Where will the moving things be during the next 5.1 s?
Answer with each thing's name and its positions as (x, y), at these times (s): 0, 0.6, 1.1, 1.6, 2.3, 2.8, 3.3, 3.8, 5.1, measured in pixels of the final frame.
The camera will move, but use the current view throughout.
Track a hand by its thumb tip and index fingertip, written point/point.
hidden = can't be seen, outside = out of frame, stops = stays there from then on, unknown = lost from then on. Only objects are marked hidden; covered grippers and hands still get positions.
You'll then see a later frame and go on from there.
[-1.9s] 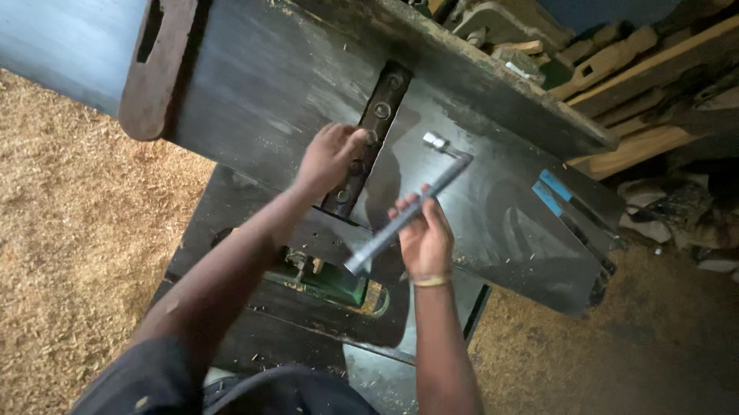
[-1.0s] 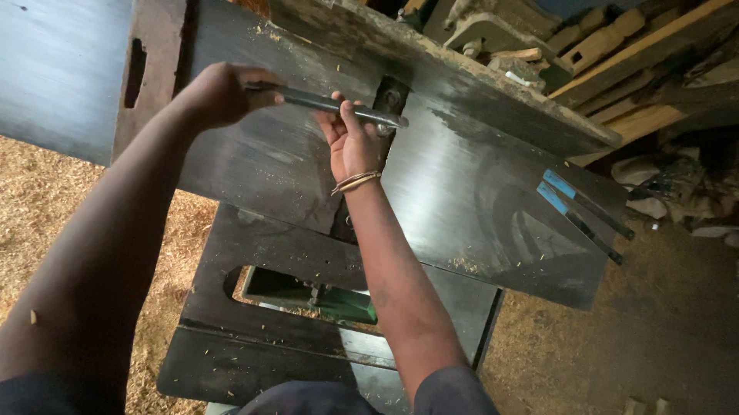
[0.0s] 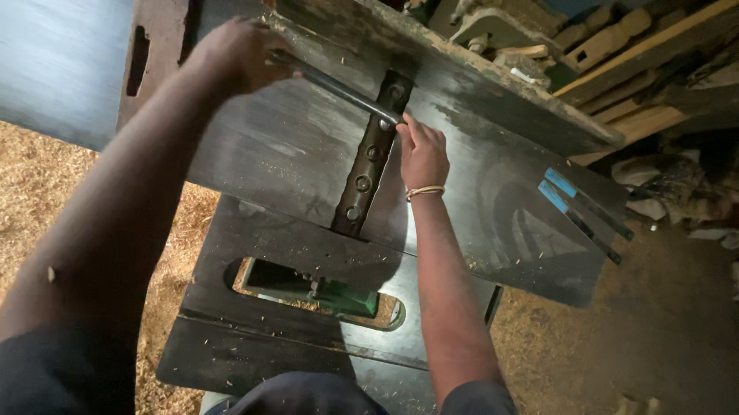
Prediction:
L-shaped metal socket wrench: (337, 88) (349, 108) (362, 131) (358, 243) (353, 243) (318, 140) (311, 150) (369, 196) (466, 172)
left hand: (296, 79)/(286, 62) (319, 98)/(320, 77) (342, 85)/(315, 88) (322, 277)/(314, 263) (312, 317)/(298, 314) (318, 312)/(301, 317) (317, 309)/(302, 313) (318, 308)/(301, 312) (325, 253)/(313, 265)
right hand: (399, 130)/(405, 118) (370, 83)/(327, 43) (342, 80)/(333, 56) (327, 261)/(316, 277) (386, 213)/(373, 212) (362, 134)/(362, 130) (356, 140)/(354, 132) (382, 166)/(370, 159) (447, 173)/(457, 173)

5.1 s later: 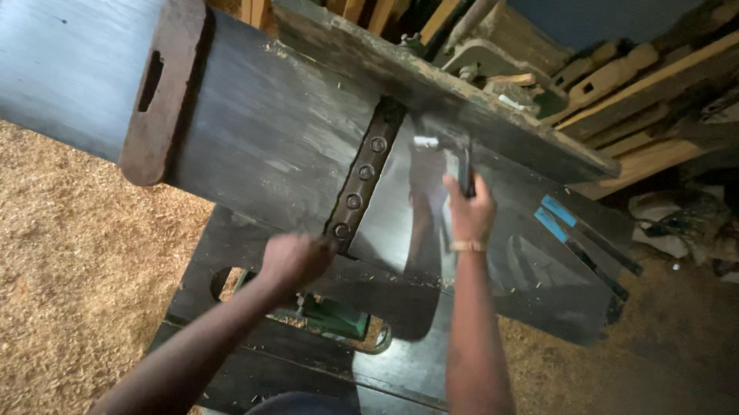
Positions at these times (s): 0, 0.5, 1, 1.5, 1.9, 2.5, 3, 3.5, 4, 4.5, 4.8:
L-shaped metal socket wrench: (466, 179) (450, 316) (427, 295) (339, 181) (327, 154) (324, 172) (334, 189) (322, 134) (368, 198) (441, 152) (352, 157)
left hand: (327, 247)/(316, 258) (379, 150)/(379, 142) (380, 149)/(373, 142) (297, 261)/(293, 242) (278, 340)/(290, 314) (285, 334)/(290, 316) (286, 334)/(289, 318) (287, 336)/(289, 320) (287, 332)/(290, 315) (318, 251)/(312, 215) (311, 183)/(304, 162)
right hand: (447, 178)/(458, 180) (452, 294)/(451, 288) (431, 274)/(424, 270) (365, 164)/(361, 166) (349, 142)/(354, 140) (347, 153)/(346, 155) (359, 170)/(356, 170) (362, 137)/(356, 136) (370, 171)/(366, 171) (443, 146)/(428, 142) (378, 142)/(372, 142)

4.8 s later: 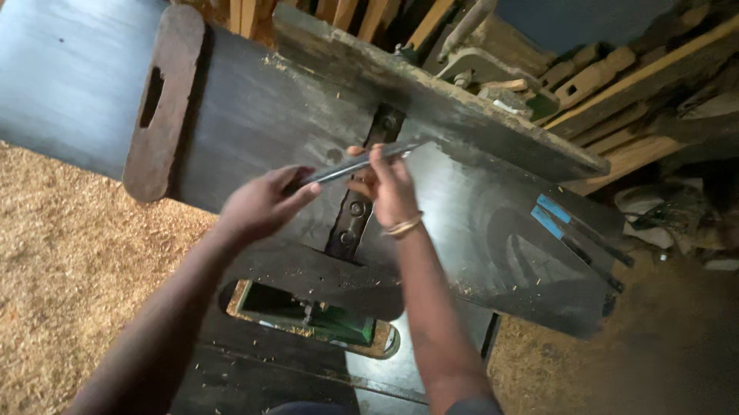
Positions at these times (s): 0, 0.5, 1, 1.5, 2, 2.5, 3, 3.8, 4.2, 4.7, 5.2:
L-shaped metal socket wrench: (352, 166) (331, 111) (319, 102) (351, 97) hidden hidden hidden (389, 162) (405, 154) (442, 145) (464, 238)
left hand: (313, 193)/(304, 172) (285, 106)/(282, 95) (261, 86)/(273, 83) (300, 108)/(295, 85) (361, 130)/(345, 96) (378, 108)/(376, 94) (377, 147)/(368, 151) (292, 311)/(271, 300) (291, 308)/(286, 310) (297, 307)/(293, 309) (296, 304)/(292, 303)
right hand: (378, 151)/(371, 151) (364, 112)/(358, 113) (369, 129)/(368, 122) (402, 125)/(412, 92) (377, 119)/(391, 98) (339, 110)/(350, 102) (338, 133)/(310, 131) (377, 197)/(381, 199) (408, 179)/(426, 174) (439, 157)/(449, 157) (451, 258)/(459, 259)

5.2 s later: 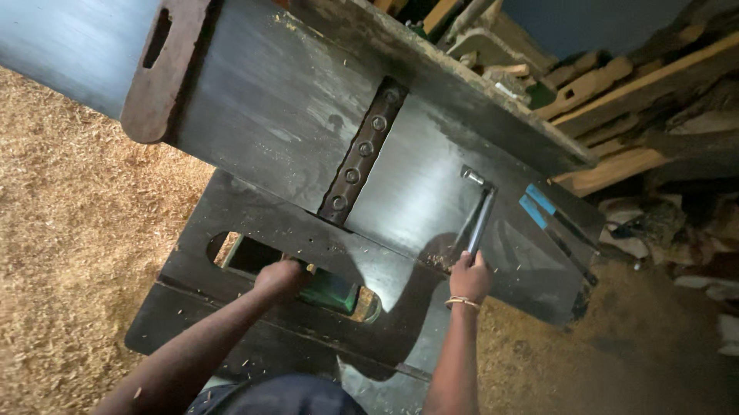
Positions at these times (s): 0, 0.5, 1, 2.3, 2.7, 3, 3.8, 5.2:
L-shaped metal socket wrench: (479, 227) (460, 227) stops
long dark blade with blue end: hidden hidden hidden (352, 151) (352, 151) (358, 146) (361, 153) (324, 367)
steel jointer cutter head with bolts: (364, 151) (364, 151) (364, 151) (350, 147) stops
left hand: (305, 278)/(301, 277) (310, 283)/(299, 285) (301, 285)/(299, 287) (317, 274)/(321, 274) (322, 271)/(322, 268) (326, 260)/(326, 256) (313, 266)/(308, 254) (293, 301)/(313, 296)
right hand: (465, 246)/(472, 248) (390, 106)/(396, 109) (391, 90)/(395, 89) (357, 278)/(362, 265) (344, 237)/(347, 233) (331, 211)/(339, 214) (348, 207)/(344, 208) (366, 399)/(376, 392)

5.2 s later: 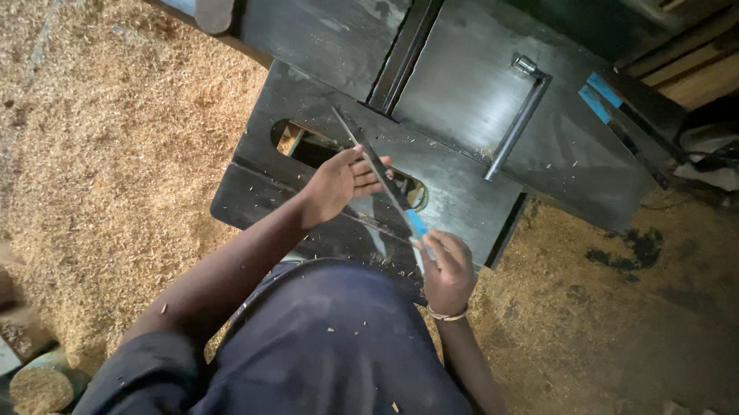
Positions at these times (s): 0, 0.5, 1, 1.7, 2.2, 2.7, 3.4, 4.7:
long dark blade with blue end: (383, 180) (388, 163) (370, 178) (359, 153) (360, 146) (357, 143) (371, 159) (418, 161)
left hand: (355, 148)/(372, 153) (319, 164)/(324, 163) (312, 125)/(335, 140) (333, 129)/(339, 105) (331, 131)/(336, 102) (335, 135)/(337, 123) (343, 150)/(340, 141) (386, 157)/(392, 165)
right hand: (418, 242)/(428, 233) (431, 205)/(427, 207) (417, 220)/(420, 212) (420, 230)/(416, 223) (436, 218)/(435, 211) (439, 210)/(438, 195) (467, 213)/(461, 202) (469, 189)/(458, 171)

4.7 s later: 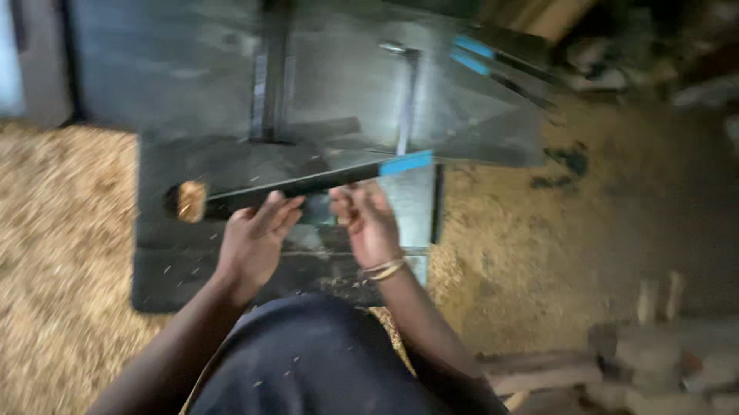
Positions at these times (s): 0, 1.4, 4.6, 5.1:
long dark blade with blue end: (321, 181) (477, 147) stops
long dark blade with blue end: (501, 80) (504, 116) (386, 174) (268, 162)
left hand: (274, 195)/(289, 197) (284, 215)/(288, 212) unknown
right hand: (367, 194)/(354, 179) (552, 134)/(574, 141) (478, 191)/(474, 187) (385, 183)/(380, 184)

